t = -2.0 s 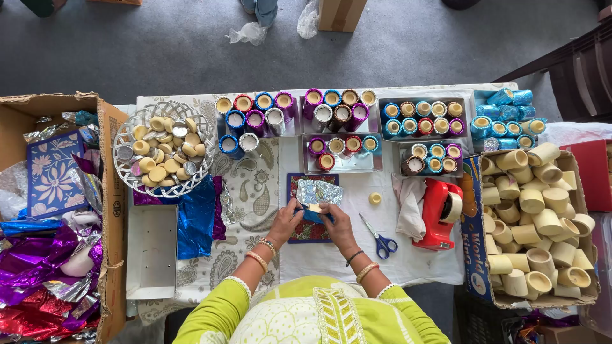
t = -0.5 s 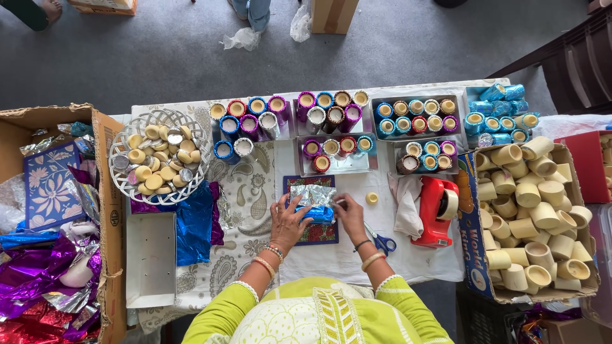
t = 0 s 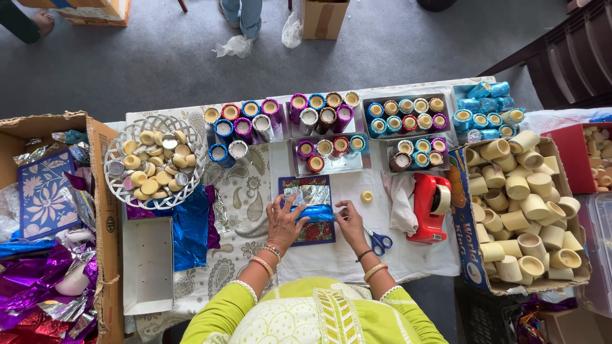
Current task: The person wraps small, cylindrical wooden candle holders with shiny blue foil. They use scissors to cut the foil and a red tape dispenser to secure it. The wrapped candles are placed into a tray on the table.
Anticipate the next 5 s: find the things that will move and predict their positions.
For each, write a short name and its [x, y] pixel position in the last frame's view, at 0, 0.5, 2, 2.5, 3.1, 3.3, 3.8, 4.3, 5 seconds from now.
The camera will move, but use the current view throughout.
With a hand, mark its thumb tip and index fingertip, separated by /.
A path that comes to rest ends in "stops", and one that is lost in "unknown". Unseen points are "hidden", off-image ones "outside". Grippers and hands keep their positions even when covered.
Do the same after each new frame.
right hand: [334, 214]/[337, 205] [447, 234]/[448, 232] [440, 238]/[442, 239] [401, 243]/[402, 242] [312, 205]/[314, 202] [312, 204]/[313, 201] [310, 204]/[312, 201] [311, 202]/[312, 201] [310, 229]/[308, 207]

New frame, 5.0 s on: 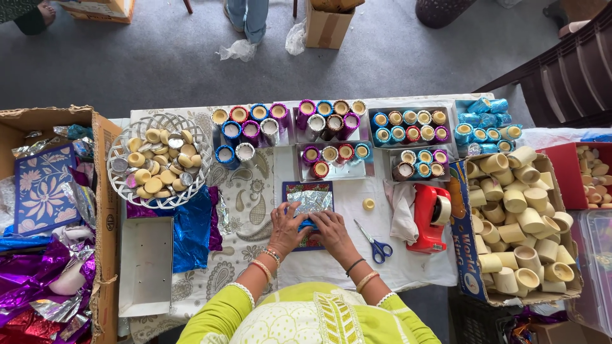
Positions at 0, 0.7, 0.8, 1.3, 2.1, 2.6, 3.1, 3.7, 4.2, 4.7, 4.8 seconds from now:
left hand: [309, 229]/[306, 217] [302, 202]/[300, 197] [303, 202]/[301, 198] [306, 205]/[307, 206] [306, 220]/[308, 215] [303, 224]/[307, 216] [297, 233]/[303, 223] [298, 230]/[304, 216] stops
right hand: [312, 237]/[311, 214] [316, 228]/[308, 210] [315, 227]/[306, 210] [314, 222]/[312, 200] [317, 224]/[317, 210] [317, 225]/[317, 212] [316, 224]/[312, 217] [318, 224]/[311, 214] [322, 228]/[317, 217] [332, 213]/[327, 201] [330, 213]/[328, 208]

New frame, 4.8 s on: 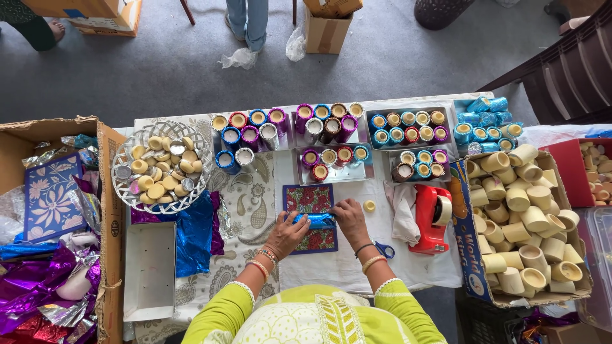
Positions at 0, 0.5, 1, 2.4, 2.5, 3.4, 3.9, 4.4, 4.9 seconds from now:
right hand: [332, 215]/[330, 211] [326, 228]/[326, 217] [421, 227]/[427, 224] [447, 245]/[453, 247] [447, 245]/[452, 247] [440, 250]/[442, 251] [385, 247]/[387, 245] [318, 215]/[319, 215] [316, 215]/[318, 215]

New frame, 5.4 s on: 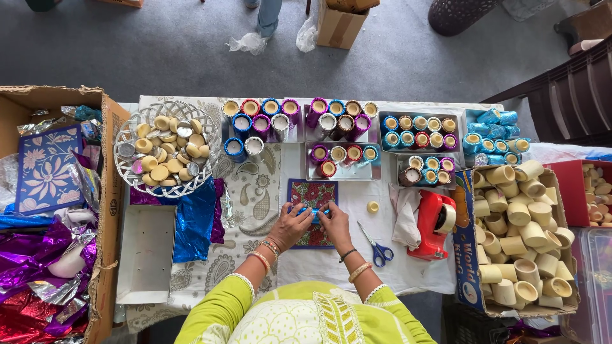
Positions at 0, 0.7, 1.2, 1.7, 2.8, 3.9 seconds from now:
left hand: [306, 222]/[312, 213] [305, 223]/[310, 214] [306, 222]/[310, 212] [315, 227]/[317, 207] [321, 217]/[322, 205] [318, 211]/[320, 205]
right hand: [318, 212]/[321, 213] [328, 221]/[320, 208] [322, 234]/[316, 214] [329, 230]/[335, 222] [327, 214]/[331, 200] [326, 217]/[329, 206]

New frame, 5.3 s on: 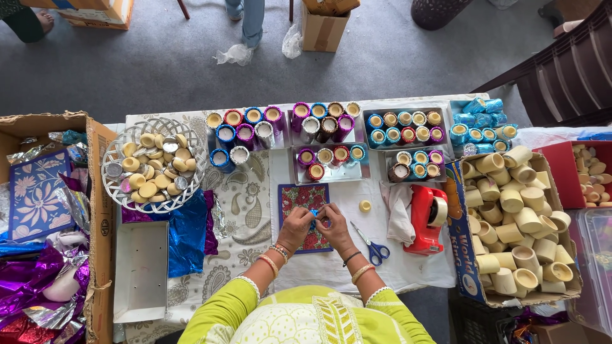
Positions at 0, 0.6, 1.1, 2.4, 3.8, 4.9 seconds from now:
left hand: [310, 220]/[312, 217] [314, 223]/[314, 218] [312, 221]/[311, 215] [303, 235]/[308, 213] [292, 231]/[304, 214] [293, 234]/[305, 215]
right hand: [317, 221]/[319, 217] [317, 219]/[319, 215] [316, 218]/[318, 215] [313, 213]/[318, 208] [442, 241]/[439, 238] [436, 246]/[438, 244]

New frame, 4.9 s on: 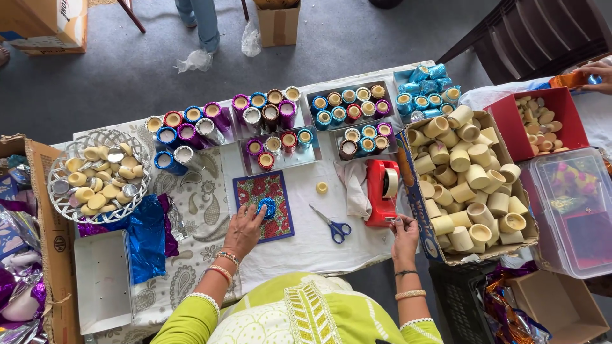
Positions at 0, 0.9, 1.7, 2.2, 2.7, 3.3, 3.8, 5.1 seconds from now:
left hand: [255, 226]/[264, 206] [255, 226]/[263, 206] [256, 230]/[261, 208] [258, 228]/[260, 211] [261, 232]/[261, 208] [262, 234]/[264, 209] [261, 237]/[262, 209] [272, 215]/[268, 194]
right hand: [399, 217]/[401, 215] [392, 222]/[393, 222] [274, 205]/[276, 204] [265, 205]/[268, 204] [268, 207]/[275, 195] [269, 207]/[271, 200] [275, 209]/[270, 198] [276, 207]/[271, 199]

